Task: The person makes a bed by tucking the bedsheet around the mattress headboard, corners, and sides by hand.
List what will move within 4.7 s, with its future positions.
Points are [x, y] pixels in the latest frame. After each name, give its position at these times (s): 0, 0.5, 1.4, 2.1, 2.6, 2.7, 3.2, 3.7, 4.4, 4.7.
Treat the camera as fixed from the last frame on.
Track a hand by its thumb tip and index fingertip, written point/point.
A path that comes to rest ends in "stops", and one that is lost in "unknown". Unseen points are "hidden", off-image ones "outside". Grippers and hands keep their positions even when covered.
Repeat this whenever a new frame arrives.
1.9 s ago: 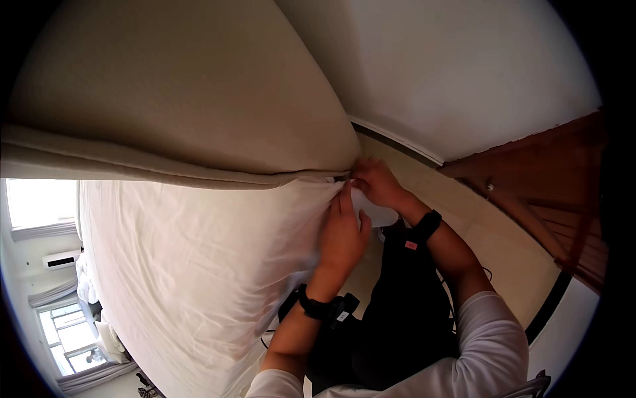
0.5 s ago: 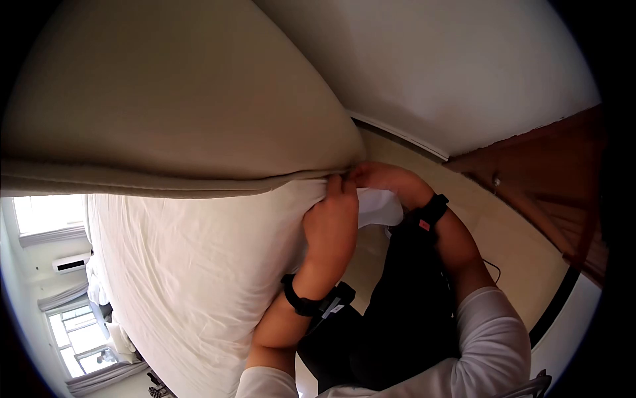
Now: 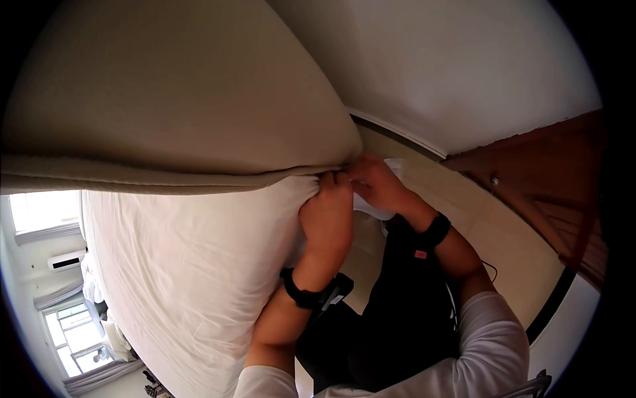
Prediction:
white bedsheet: [189, 267] [181, 264] [185, 252] [194, 247] [209, 251] [207, 249] [220, 253] [246, 257] [222, 250] [231, 253]
left hand: [333, 195]/[336, 188] [342, 222]/[331, 182] [329, 229]/[319, 189] [316, 225]/[332, 207] [303, 246]/[319, 211] [304, 244]/[323, 210] [310, 243]/[329, 213] [318, 234]/[337, 212] [319, 230]/[333, 207] [325, 234]/[333, 208]
right hand: [348, 187]/[345, 181] [336, 178]/[351, 172] [336, 209]/[322, 177] [327, 207]/[324, 178] [333, 203]/[328, 169] [326, 206]/[322, 179] [329, 215]/[331, 176] [340, 241]/[330, 196] [347, 187]/[343, 196] [337, 177]/[329, 195]

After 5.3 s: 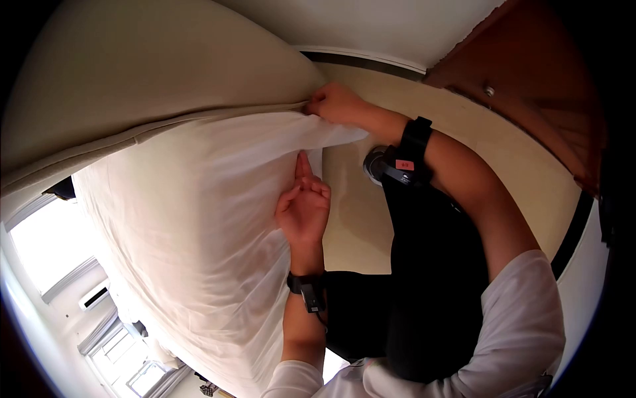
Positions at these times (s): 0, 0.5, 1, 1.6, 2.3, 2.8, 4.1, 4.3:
white bedsheet: [194, 237] [176, 250] [184, 241] [199, 245] [191, 245] [188, 246] [182, 240] [176, 239]
left hand: [295, 190]/[299, 156] [291, 193]/[297, 157] [298, 187]/[301, 153] [300, 185]/[301, 155] [300, 185]/[300, 154] [299, 181]/[300, 149] [309, 159]/[305, 116] [298, 154]/[294, 120]
right hand: [306, 110]/[313, 113] [314, 111]/[321, 116] [315, 150]/[297, 122] [298, 118]/[304, 125] [317, 108]/[315, 100] [308, 145]/[298, 117] [308, 111]/[320, 116] [318, 106]/[318, 102]

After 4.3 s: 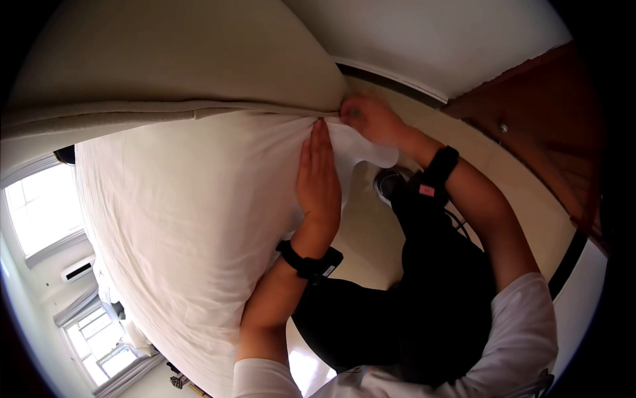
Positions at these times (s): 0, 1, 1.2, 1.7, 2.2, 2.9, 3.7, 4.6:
white bedsheet: [184, 229] [174, 240] [163, 238] [135, 270] [144, 233] [142, 230] [152, 223] [134, 289]
left hand: [321, 162]/[323, 128] [302, 217]/[312, 184] [293, 225]/[303, 191] [302, 224]/[297, 195] [311, 213]/[294, 186] [299, 227]/[273, 188] [291, 217]/[279, 187] [256, 316]/[251, 294]
right hand: [345, 119]/[346, 115] [330, 160]/[308, 122] [325, 156]/[304, 122] [310, 146]/[298, 132] [332, 136]/[321, 130] [281, 113]/[263, 119] [287, 108]/[274, 111] [319, 200]/[307, 199]

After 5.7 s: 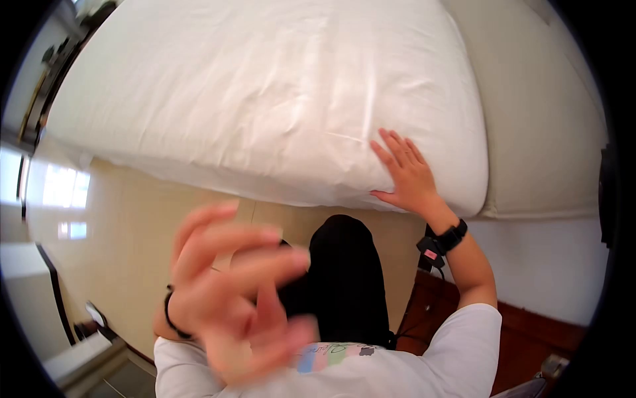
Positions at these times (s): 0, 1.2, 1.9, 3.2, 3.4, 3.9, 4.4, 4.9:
white bedsheet: [278, 104] [279, 158] [286, 162] [306, 147] [298, 141] [310, 139] [324, 141] [314, 129]
left hand: [266, 265]/[321, 287] [254, 187]/[253, 183] [265, 206]/[267, 217] [249, 181]/[262, 171] [249, 182]/[261, 170] [250, 180]/[266, 166] [247, 183]/[256, 159] [250, 178]/[259, 157]
right hand: [377, 192]/[375, 143] [312, 209]/[294, 206] [354, 222]/[334, 218] [323, 208]/[301, 191] [320, 203]/[297, 188] [322, 200]/[305, 184] [318, 197]/[302, 179] [305, 192]/[306, 177]

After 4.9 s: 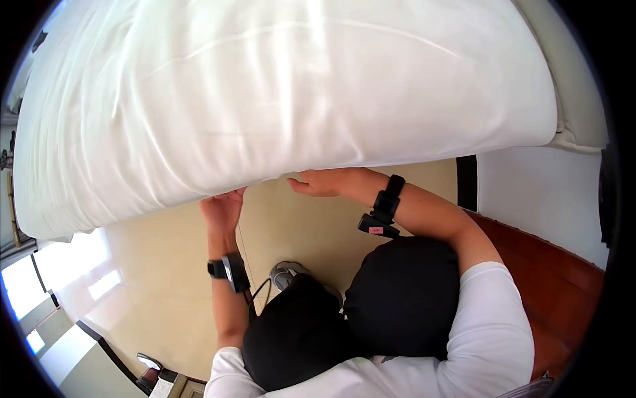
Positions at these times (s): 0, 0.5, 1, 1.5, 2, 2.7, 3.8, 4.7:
white bedsheet: [268, 99] [273, 80] [292, 71] [286, 79] [266, 88] [274, 89] [242, 107] [236, 114]
left hand: [217, 192]/[218, 161] [217, 168]/[228, 152] [246, 208]/[230, 178] [225, 185]/[227, 170] [233, 178]/[231, 162] [231, 180]/[230, 163] [228, 191]/[233, 171] [238, 186]/[234, 161]
right hand: [291, 181]/[286, 161] [293, 169]/[284, 150] [305, 166]/[295, 158] [301, 169]/[285, 159] [303, 168]/[307, 169] [344, 161]/[339, 140] [343, 172]/[337, 159] [315, 177]/[310, 155]

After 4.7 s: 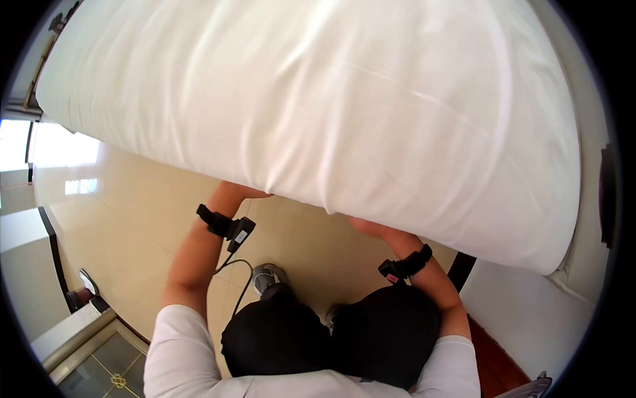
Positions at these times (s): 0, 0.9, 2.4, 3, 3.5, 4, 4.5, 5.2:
white bedsheet: [318, 109] [321, 77] [344, 91] [464, 133] [482, 151] [391, 109] stops
left hand: [286, 175]/[293, 150] [254, 166]/[266, 147] [264, 159]/[278, 141] [259, 166]/[271, 150] [335, 181]/[352, 165] [203, 177]/[206, 156] [142, 271]/[141, 256] [115, 225]/[123, 217]
right hand: [356, 203]/[361, 181] [352, 187]/[357, 178] [320, 205]/[300, 185] [450, 239]/[450, 227] [454, 225]/[448, 214] [451, 255]/[443, 242] [344, 108]/[341, 56] [346, 125]/[350, 61]

